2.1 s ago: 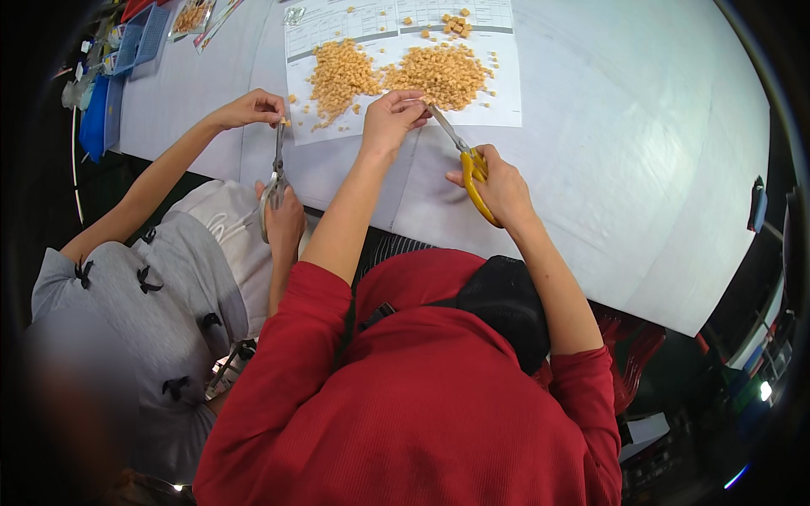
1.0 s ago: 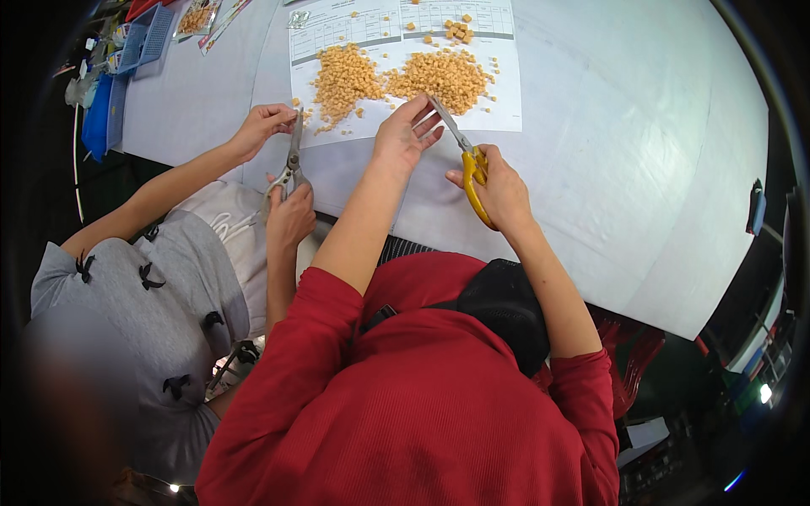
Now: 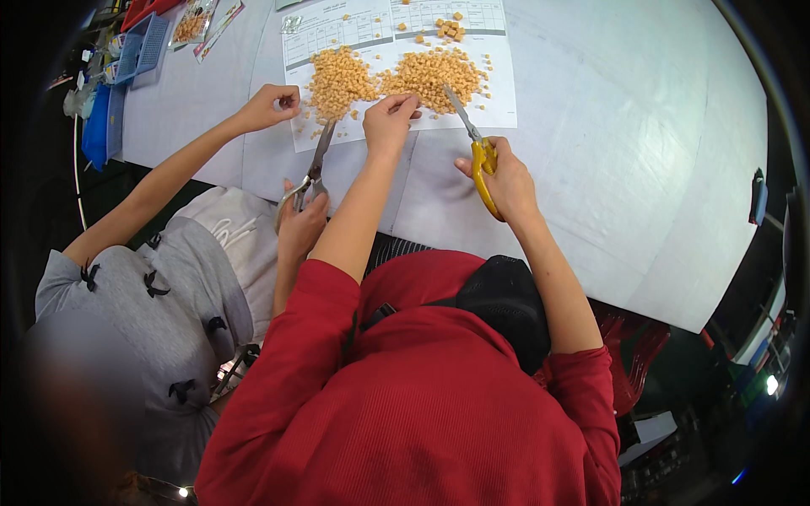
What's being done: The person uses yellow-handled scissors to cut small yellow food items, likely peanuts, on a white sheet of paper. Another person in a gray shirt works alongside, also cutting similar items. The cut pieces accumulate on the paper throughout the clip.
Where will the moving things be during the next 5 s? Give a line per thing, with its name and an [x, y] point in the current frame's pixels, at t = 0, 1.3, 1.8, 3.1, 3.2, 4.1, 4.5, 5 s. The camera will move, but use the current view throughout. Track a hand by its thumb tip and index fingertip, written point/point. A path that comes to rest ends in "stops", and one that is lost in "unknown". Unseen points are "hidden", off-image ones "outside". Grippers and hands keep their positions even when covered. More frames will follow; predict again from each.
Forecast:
yellow-handled scissors: [480, 149] [458, 161] [458, 163] [474, 156] [472, 156] [502, 106] [515, 99] [460, 162]
small yellow food piece: hidden [410, 108] [409, 107] [431, 94] [429, 94] hidden hidden hidden
small yellow food piece: hidden hidden hidden hidden hidden hidden [452, 11] [412, 97]
left hand: [417, 100]/[416, 97] [407, 114]/[395, 100] [409, 114]/[393, 87] [420, 94]/[423, 96] [419, 93]/[422, 96] [430, 9]/[426, 10] [445, 10]/[444, 14] [402, 99]/[405, 97]
right hand: [454, 162]/[489, 149] [435, 178]/[470, 162] [434, 183]/[470, 163] [449, 174]/[484, 154] [447, 175]/[483, 154] [480, 116]/[511, 109] [492, 112]/[522, 102] [433, 185]/[472, 158]

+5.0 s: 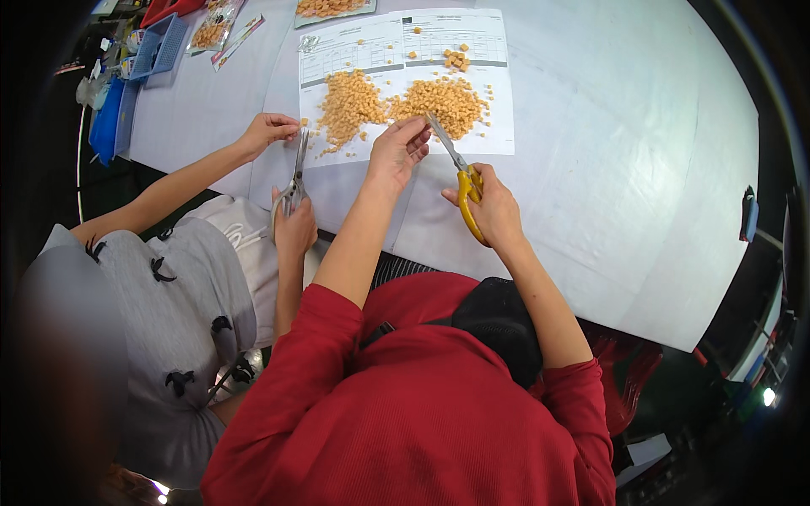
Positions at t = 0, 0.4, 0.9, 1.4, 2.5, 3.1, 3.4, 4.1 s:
yellow-handled scissors: [466, 175] [449, 192] [452, 183] [454, 180] [471, 170] [501, 149] [500, 154] [482, 163]
small yellow food piece: [427, 119] [411, 139] [421, 136] [419, 128] [435, 120] hidden hidden hidden
left hand: [419, 120]/[420, 119] [405, 142]/[406, 134] [418, 139]/[418, 136] [413, 128]/[414, 125] [431, 120]/[431, 113] [461, 131]/[457, 128] [459, 128]/[456, 128] [441, 106]/[445, 106]
right hand: [443, 193]/[475, 173] [426, 210]/[458, 190] [432, 196]/[463, 186] [433, 191]/[463, 181] [450, 184]/[478, 172] [480, 156]/[507, 154] [479, 162]/[507, 157] [460, 178]/[490, 161]

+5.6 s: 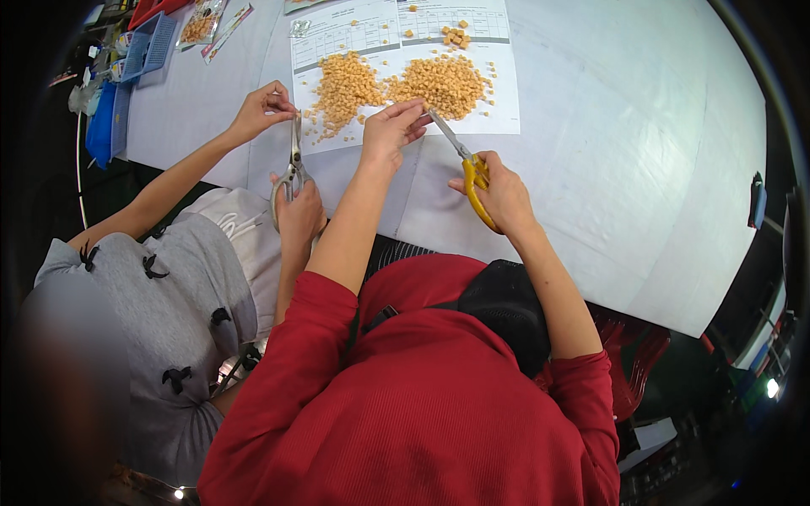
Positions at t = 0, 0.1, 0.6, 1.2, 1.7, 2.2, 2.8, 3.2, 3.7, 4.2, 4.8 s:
yellow-handled scissors: [471, 163] [469, 164] [462, 161] [461, 155] [467, 149] [491, 142] [467, 159] [478, 135] [526, 82] [535, 96] [480, 149]
small yellow food piece: hidden hidden hidden hidden hidden hidden hidden hidden hidden [496, 29] [436, 90]
left hand: [419, 106]/[422, 101] [419, 108]/[420, 102] [417, 112]/[413, 104] [408, 105]/[413, 99] [413, 97]/[415, 92] [429, 113]/[424, 109] [421, 101]/[423, 99] [433, 77]/[434, 76] outside [489, 24]/[488, 21] [427, 94]/[428, 85]
right hand: [448, 183]/[480, 163] [448, 183]/[479, 164] [439, 178]/[470, 162] [439, 173]/[471, 152] [448, 167]/[479, 149] [466, 154]/[502, 143] [444, 173]/[474, 160] [455, 148]/[484, 139] [510, 84]/[530, 89] [517, 104]/[539, 97] [457, 167]/[488, 146]

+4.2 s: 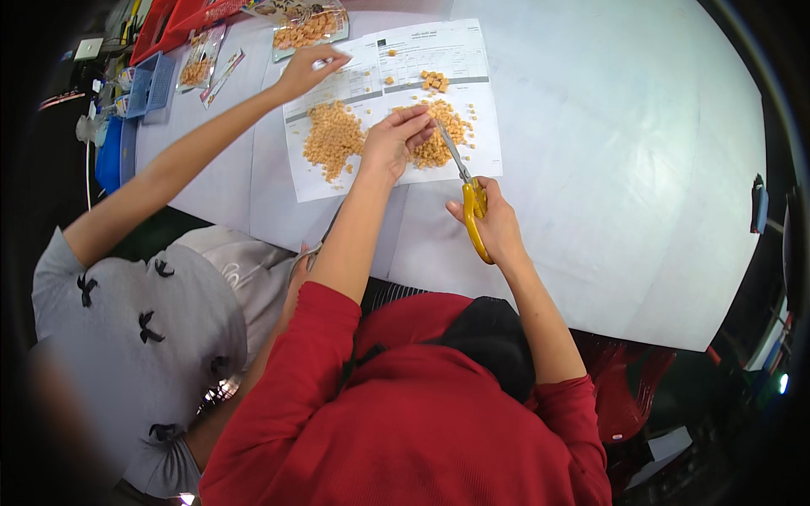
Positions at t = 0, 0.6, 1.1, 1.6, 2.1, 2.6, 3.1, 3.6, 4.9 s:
yellow-handled scissors: [470, 188] [418, 245] [411, 246] [405, 244] [394, 247] [398, 240] [399, 242] [413, 231] [432, 231]
small yellow food piece: [433, 119] [379, 188] [379, 198] [368, 196] [361, 198] [368, 194] [364, 193] hidden hidden
left hand: [424, 116]/[425, 109] [372, 194]/[373, 183] [374, 201]/[375, 196] [360, 199]/[363, 191] [355, 202]/[357, 194] [365, 198]/[366, 193] [359, 196]/[360, 190] [374, 200]/[369, 197] [394, 198]/[393, 193]
right hand: [445, 205]/[478, 185] [397, 264]/[428, 238] [392, 263]/[424, 246] [384, 261]/[416, 242] [374, 265]/[405, 243] [379, 256]/[410, 238] [379, 259]/[411, 240] [390, 247]/[424, 230] [407, 246]/[443, 230]

